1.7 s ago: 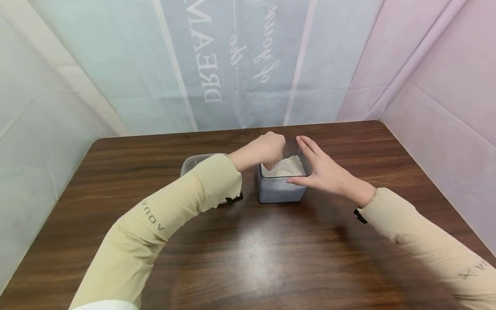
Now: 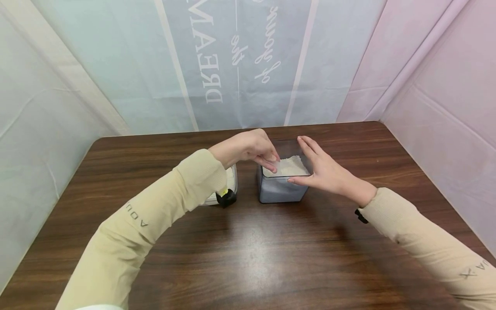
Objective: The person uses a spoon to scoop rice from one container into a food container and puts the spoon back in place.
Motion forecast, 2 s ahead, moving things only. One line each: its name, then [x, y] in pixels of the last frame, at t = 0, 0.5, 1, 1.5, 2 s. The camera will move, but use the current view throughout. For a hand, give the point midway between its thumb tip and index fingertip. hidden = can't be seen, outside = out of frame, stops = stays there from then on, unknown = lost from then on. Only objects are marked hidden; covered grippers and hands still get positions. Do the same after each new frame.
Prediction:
left hand: [282, 161] [281, 159] [276, 158] [268, 157] [266, 157]

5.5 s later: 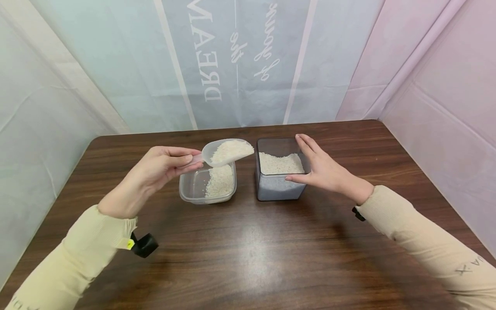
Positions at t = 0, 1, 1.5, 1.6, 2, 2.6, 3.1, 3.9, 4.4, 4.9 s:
translucent plastic scoop: [220, 153] [199, 160] [190, 161] [188, 162] [184, 164] [180, 167] [177, 170] [176, 171] [174, 173] [174, 175]
left hand: [198, 157] [177, 165] [168, 166] [166, 167] [162, 169] [157, 171] [157, 173] [157, 173] [159, 174] [158, 181]

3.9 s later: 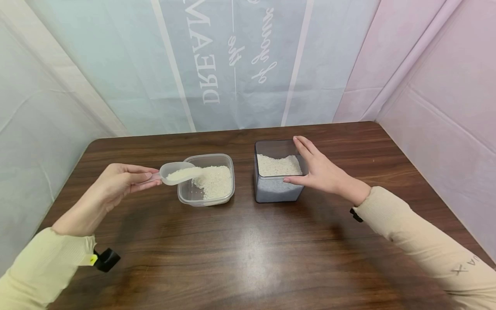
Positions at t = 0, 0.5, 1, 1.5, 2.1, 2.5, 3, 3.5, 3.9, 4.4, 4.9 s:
translucent plastic scoop: [174, 173] [173, 175] [172, 177] [175, 172] [186, 168] [192, 163] [203, 157] [213, 153] [222, 150] [232, 146] [244, 145]
left hand: [155, 175] [157, 176] [157, 183] [160, 177] [169, 172] [173, 166] [185, 160] [195, 156] [203, 153] [214, 148] [228, 146]

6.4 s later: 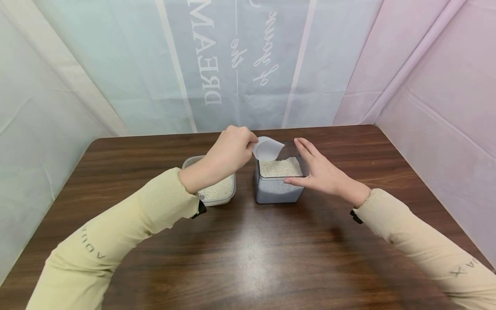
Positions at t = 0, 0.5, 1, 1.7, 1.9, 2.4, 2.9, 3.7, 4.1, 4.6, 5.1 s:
translucent plastic scoop: [266, 149] [271, 149] [275, 151] [279, 154] [279, 156] [275, 161] [273, 162] hidden hidden hidden [278, 164]
left hand: [255, 145] [262, 143] [268, 145] [274, 149] [275, 150] [273, 152] [275, 156] [280, 161] stops

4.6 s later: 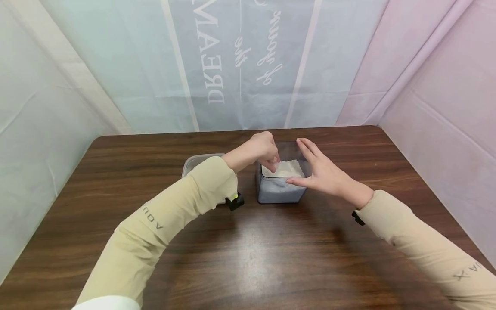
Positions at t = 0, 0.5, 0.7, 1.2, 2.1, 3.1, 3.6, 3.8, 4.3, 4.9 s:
translucent plastic scoop: hidden [280, 164] [282, 164] [282, 162] [281, 162] [277, 161] [274, 158] [272, 156] [264, 154] [255, 155]
left hand: [281, 160] [281, 158] [280, 157] [278, 156] [273, 154] [261, 153] [255, 150] [253, 150] [243, 148] [232, 150]

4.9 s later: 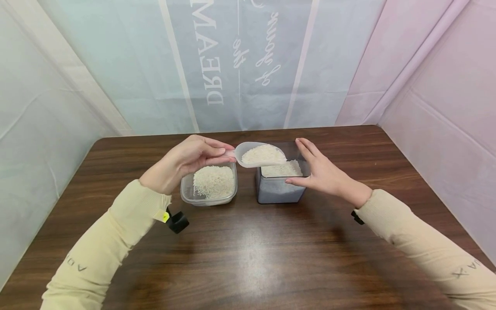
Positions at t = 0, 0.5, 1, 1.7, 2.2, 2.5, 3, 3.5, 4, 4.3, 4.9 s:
translucent plastic scoop: [253, 155] [244, 157] [233, 161] [216, 164] [205, 168] [200, 171] [191, 174] [183, 179] [177, 181] stops
left hand: [231, 150] [221, 153] [212, 158] [193, 162] [182, 167] [178, 170] [169, 174] [160, 177] [155, 180] stops

